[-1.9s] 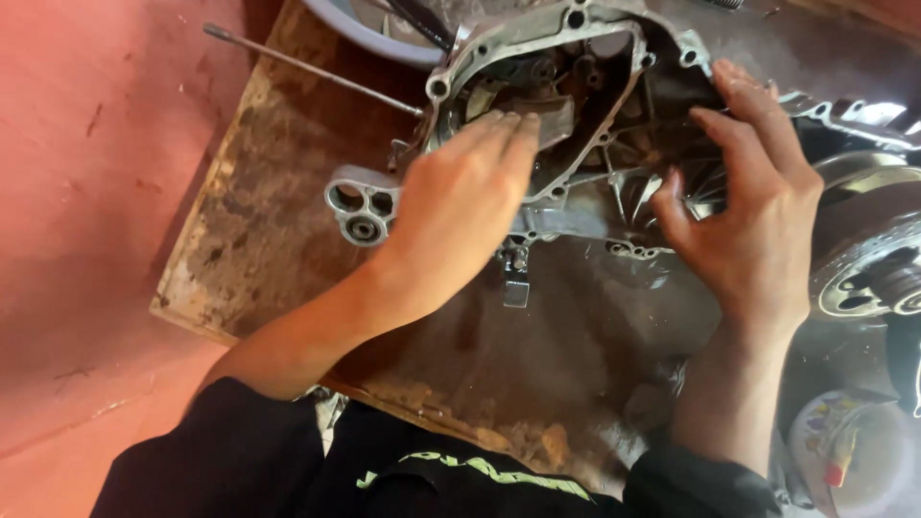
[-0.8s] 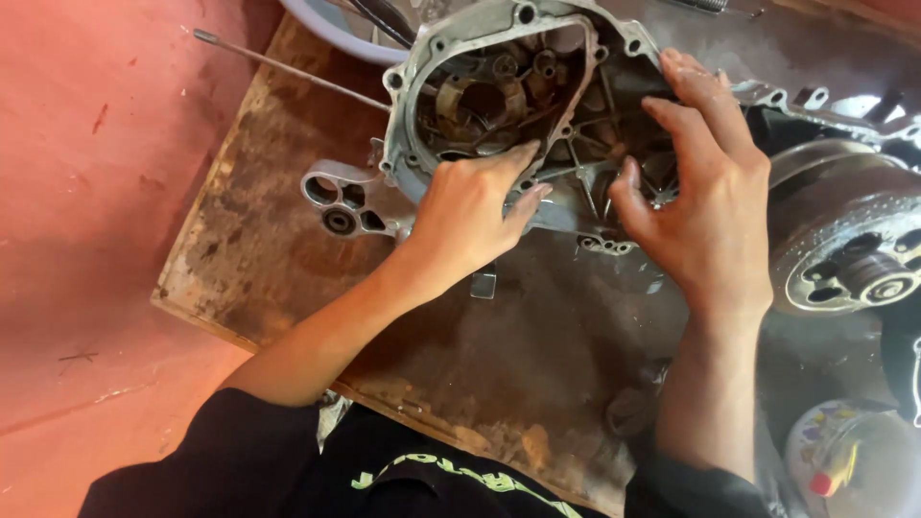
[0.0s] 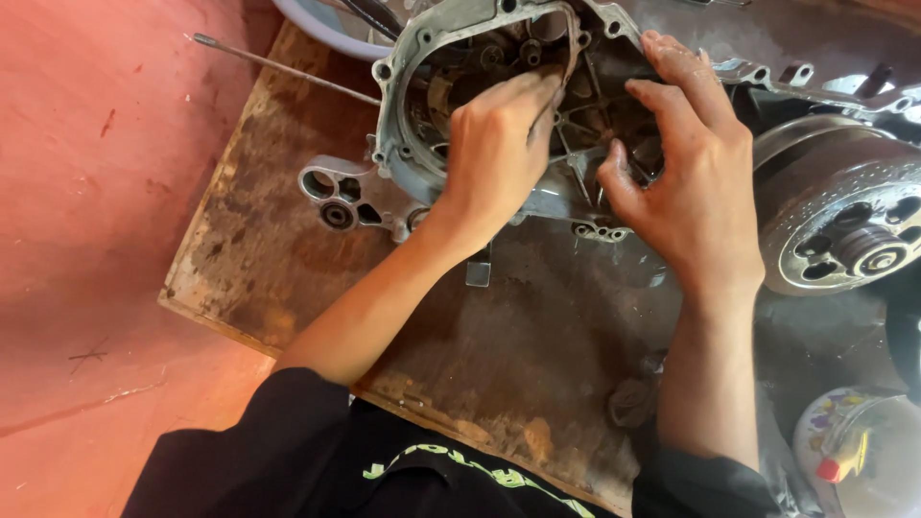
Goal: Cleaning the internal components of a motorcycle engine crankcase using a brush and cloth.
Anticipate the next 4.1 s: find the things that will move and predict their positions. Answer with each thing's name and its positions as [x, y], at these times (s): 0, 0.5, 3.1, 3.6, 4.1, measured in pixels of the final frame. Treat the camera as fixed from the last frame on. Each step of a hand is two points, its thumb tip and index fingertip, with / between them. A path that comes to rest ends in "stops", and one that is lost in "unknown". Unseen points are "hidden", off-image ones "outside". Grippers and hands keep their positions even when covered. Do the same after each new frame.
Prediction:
small brown scrubbing cloth: [550, 89] [511, 144] hidden hidden [739, 88]
metal engine crankcase: [590, 127] [585, 125] [613, 134] stops
left hand: [560, 100]/[552, 72] [511, 133]/[527, 109] [560, 178]/[565, 134] [534, 107]/[580, 91] [530, 108]/[567, 86]

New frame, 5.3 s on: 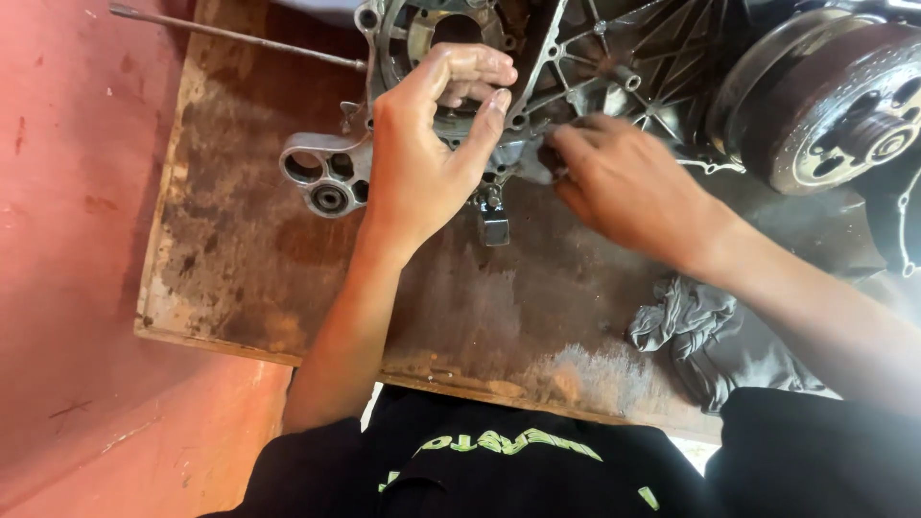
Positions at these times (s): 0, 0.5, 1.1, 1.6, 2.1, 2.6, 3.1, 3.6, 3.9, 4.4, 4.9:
small brown scrubbing cloth: [553, 155] [586, 98] [514, 38] [554, 14] outside [544, 30] [508, 64] [547, 13] [524, 64] [528, 9] outside
metal engine crankcase: [590, 69] [590, 69] [590, 69] [590, 69] [606, 50] [592, 56] [586, 48] [580, 56] stops
left hand: [500, 99]/[499, 66] [501, 92]/[514, 69] [523, 55]/[508, 41] [549, 77]/[544, 23] [577, 42]/outside [520, 78]/[526, 56] [490, 108]/[507, 66] [524, 63]/[530, 4] [491, 117]/[503, 79] [525, 57]/[533, 4] outside
right hand: [564, 175]/[565, 138] [606, 105]/[580, 98] [680, 118]/[692, 37] outside outside [619, 16]/outside [613, 24]/outside [601, 32]/outside [591, 39]/outside [621, 42]/outside [607, 56]/outside

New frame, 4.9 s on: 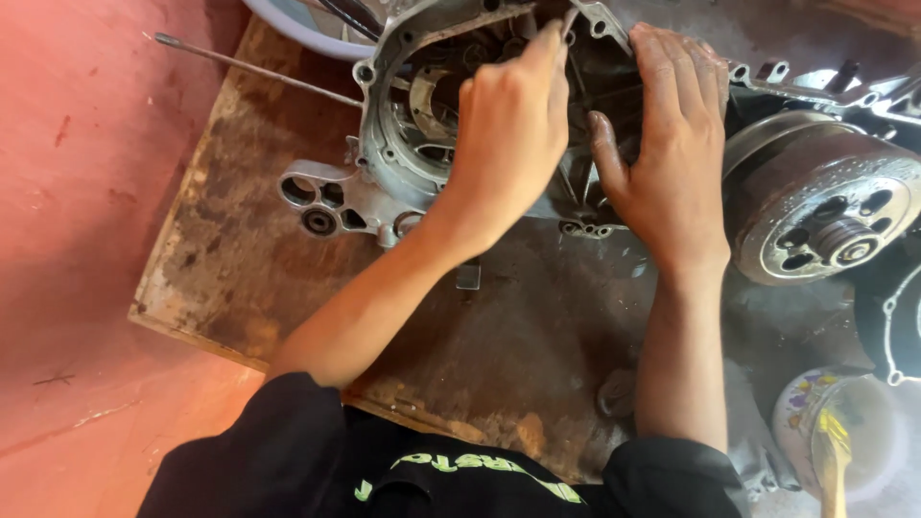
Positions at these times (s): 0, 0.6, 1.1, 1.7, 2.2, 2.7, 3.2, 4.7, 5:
small brown scrubbing cloth: [544, 26] [528, 87] [498, 149] [427, 152] [446, 150] [453, 162] [460, 169] [428, 71] [423, 58]
metal engine crankcase: [578, 122] [575, 124] [572, 123] [563, 116] [560, 111] [562, 108] [564, 116] stops
left hand: [556, 61]/[558, 26] [515, 144]/[530, 92] [474, 189]/[488, 161] [420, 180]/[445, 162] [467, 159]/[459, 139] [418, 158]/[440, 149] [418, 186]/[431, 176] [446, 114]/[445, 110] [434, 101]/[435, 105]

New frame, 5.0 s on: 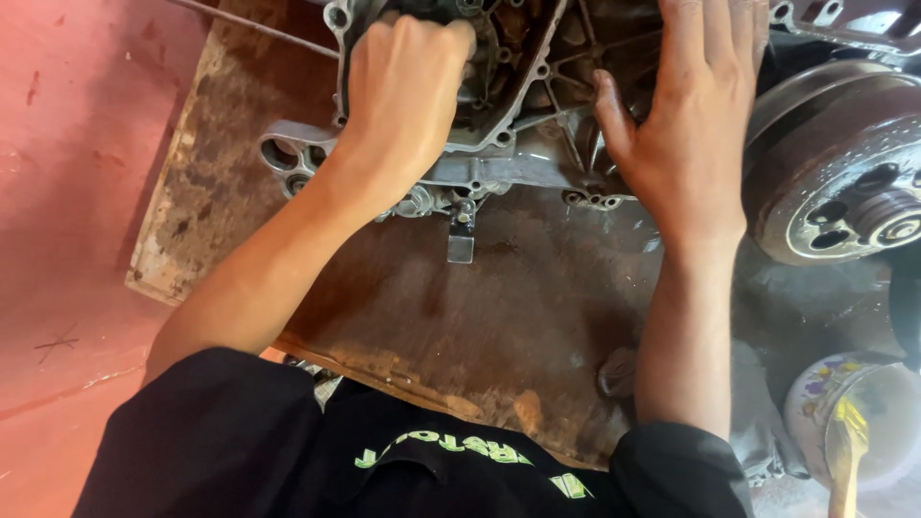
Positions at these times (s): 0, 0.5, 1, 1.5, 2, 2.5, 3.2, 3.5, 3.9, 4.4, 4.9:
small brown scrubbing cloth: [429, 14] [453, 35] [472, 47] [477, 59] [491, 61] [489, 99] [501, 64] [501, 47] [501, 48] [509, 51] [505, 69]
metal engine crankcase: [576, 83] [576, 80] [597, 91] [592, 96] [593, 94] [584, 98] [583, 100] [584, 99] [586, 100] [587, 94] [586, 102]
left hand: [439, 64]/[441, 69] [463, 95]/[456, 75] [489, 79]/[471, 70] [480, 73]/[471, 67] [476, 93]/[475, 72] [469, 123]/[486, 108] [475, 81]/[492, 70] [489, 72]/[490, 57] [472, 106]/[493, 75] [482, 113]/[504, 65] [460, 141]/[505, 84]
right hand: [622, 94]/[658, 1] [626, 92]/outside [625, 89]/outside [619, 92]/outside [619, 95]/outside [621, 98]/outside stops

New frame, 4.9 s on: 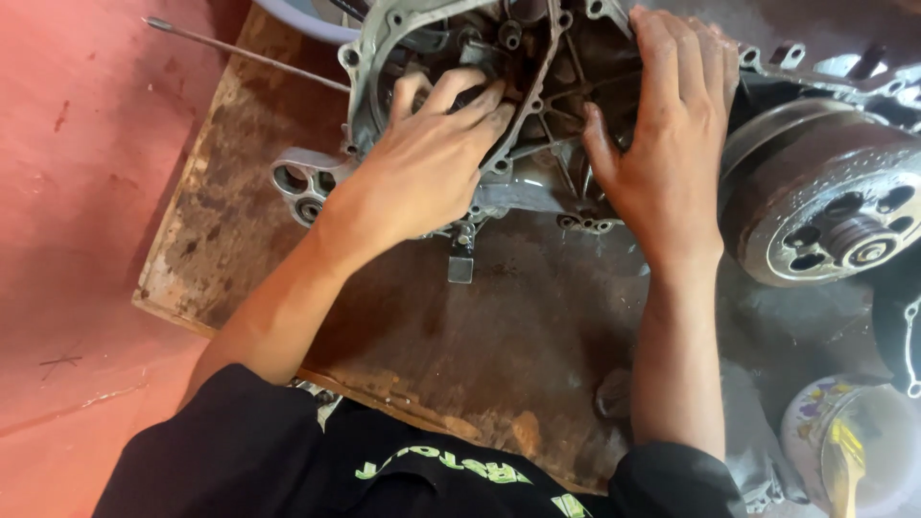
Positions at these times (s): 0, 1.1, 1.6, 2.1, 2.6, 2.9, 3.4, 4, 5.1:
small brown scrubbing cloth: [497, 89] [491, 69] [492, 77] [468, 92] [492, 78] [511, 80] [496, 59] [490, 74] [490, 78]
left hand: [456, 156]/[497, 103] [486, 102]/[469, 67] [473, 103]/[476, 68] [465, 118]/[446, 92] [485, 106]/[491, 74] [500, 97]/[502, 69] [489, 105]/[476, 97] [485, 136]/[501, 104] [450, 144]/[504, 91]

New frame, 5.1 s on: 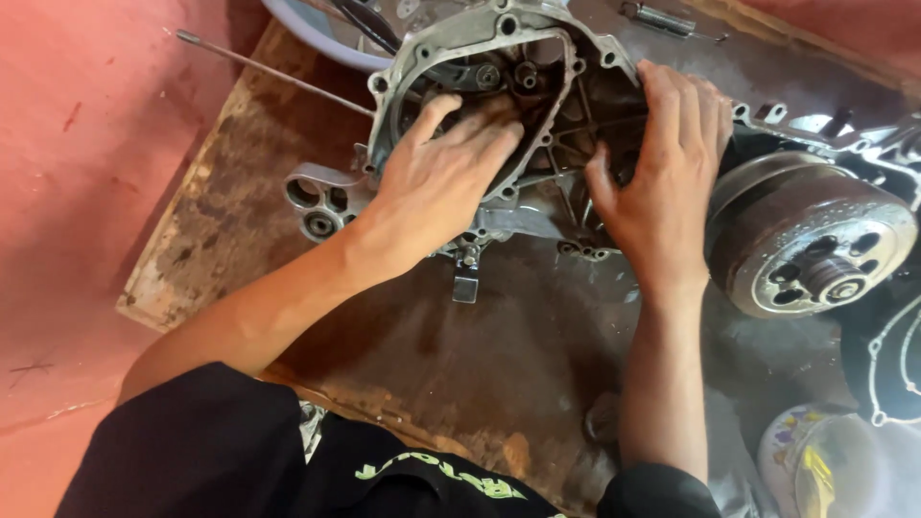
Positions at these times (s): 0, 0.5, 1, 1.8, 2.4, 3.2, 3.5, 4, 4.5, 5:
small brown scrubbing cloth: [497, 111] [508, 100] [507, 102] [493, 103] [494, 104] [496, 106] [499, 107] [499, 111] [485, 122] [484, 131]
left hand: [454, 168]/[509, 123] [462, 170]/[512, 112] [472, 167]/[515, 105] [485, 142]/[509, 105] [489, 147]/[494, 119] [483, 141]/[491, 129] [476, 143]/[487, 127] [473, 143]/[487, 122] [453, 164]/[472, 129] [445, 167]/[466, 143]

